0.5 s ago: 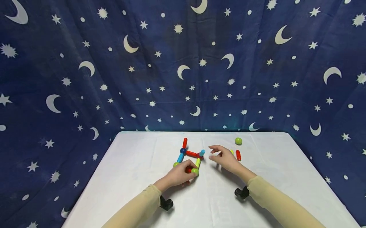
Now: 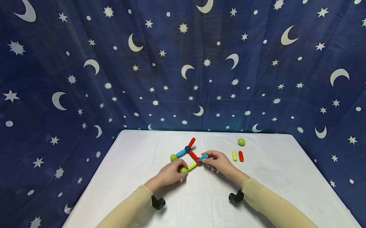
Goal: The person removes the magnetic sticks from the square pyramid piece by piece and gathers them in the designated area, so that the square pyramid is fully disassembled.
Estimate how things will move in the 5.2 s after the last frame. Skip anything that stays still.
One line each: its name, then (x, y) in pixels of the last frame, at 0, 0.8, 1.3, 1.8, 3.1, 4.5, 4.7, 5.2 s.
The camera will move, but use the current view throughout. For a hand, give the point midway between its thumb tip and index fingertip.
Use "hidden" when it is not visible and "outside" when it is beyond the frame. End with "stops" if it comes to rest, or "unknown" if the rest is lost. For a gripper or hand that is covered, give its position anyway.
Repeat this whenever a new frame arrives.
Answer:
magnetic stick and ball structure: (189, 163) (181, 158) (181, 158) (181, 158) (181, 158) hidden (182, 158) (182, 158)
light blue magnetic stick: (204, 158) (200, 157) (200, 156) (201, 157) (248, 147) (248, 156) stops
left hand: (188, 172) (196, 163) stops
right hand: (204, 158) (203, 157) (203, 157) (203, 157) (251, 146) (250, 156) stops

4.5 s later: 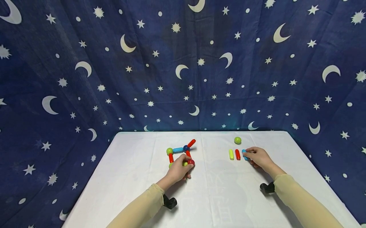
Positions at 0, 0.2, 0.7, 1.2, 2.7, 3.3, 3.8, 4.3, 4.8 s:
red magnetic stick: (192, 143) (192, 143) (192, 143) (200, 149) (199, 160) (198, 160) (199, 159) (199, 159) (219, 149)
dark blue magnetic ball: (186, 148) (186, 148) (186, 148) (194, 152) (193, 165) stops
light blue magnetic stick: (178, 150) (178, 150) (178, 150) (185, 152) (192, 157) stops
right hand: (247, 154) (247, 153) (248, 153) (238, 146) (200, 160) (201, 159) (200, 160) (201, 159) (222, 149)

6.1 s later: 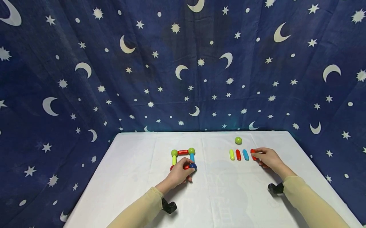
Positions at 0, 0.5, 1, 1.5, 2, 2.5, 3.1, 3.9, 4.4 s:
left hand: (195, 167) (195, 167) (195, 167) (195, 167) (195, 167) (189, 162) (190, 169) stops
right hand: (256, 154) (256, 154) (256, 154) (256, 154) (261, 150) (247, 141) (202, 168) (197, 168) (197, 167)

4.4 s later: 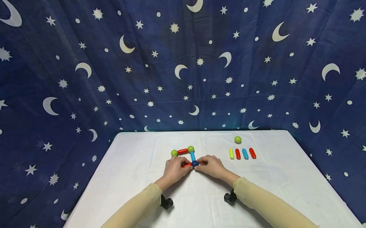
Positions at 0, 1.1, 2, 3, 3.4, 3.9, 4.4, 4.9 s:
magnetic stick and ball structure: (181, 156) (180, 156) (180, 156) (180, 156) (181, 156) (176, 156) (175, 162) (178, 164)
dark blue magnetic ball: (195, 164) (195, 164) (195, 164) (195, 163) (195, 164) (199, 162) (202, 160) (203, 158)
left hand: (192, 168) (193, 168) (193, 168) (192, 168) (192, 169) (191, 174) (194, 181) (195, 175)
right hand: (196, 166) (196, 166) (196, 166) (196, 166) (196, 167) (200, 163) (203, 162) (204, 160)

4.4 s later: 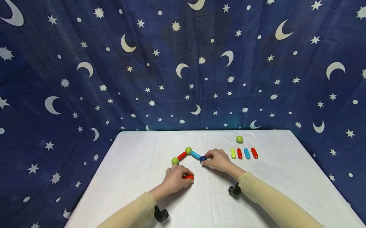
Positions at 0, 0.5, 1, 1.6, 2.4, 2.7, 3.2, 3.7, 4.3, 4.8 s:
magnetic stick and ball structure: (176, 161) (179, 164) (180, 172) (181, 179) stops
dark blue magnetic ball: (203, 160) (204, 158) (204, 156) (202, 156) (202, 157) (202, 158) (202, 158) (205, 153) (234, 132) (251, 137)
left hand: (195, 180) (197, 175) (200, 156) (199, 158) (200, 159) (199, 160) (199, 161) (199, 160) (192, 159) (191, 160)
right hand: (204, 161) (205, 160) (206, 159) (204, 158) (204, 159) (204, 159) (204, 159) (208, 155) (237, 133) (254, 137)

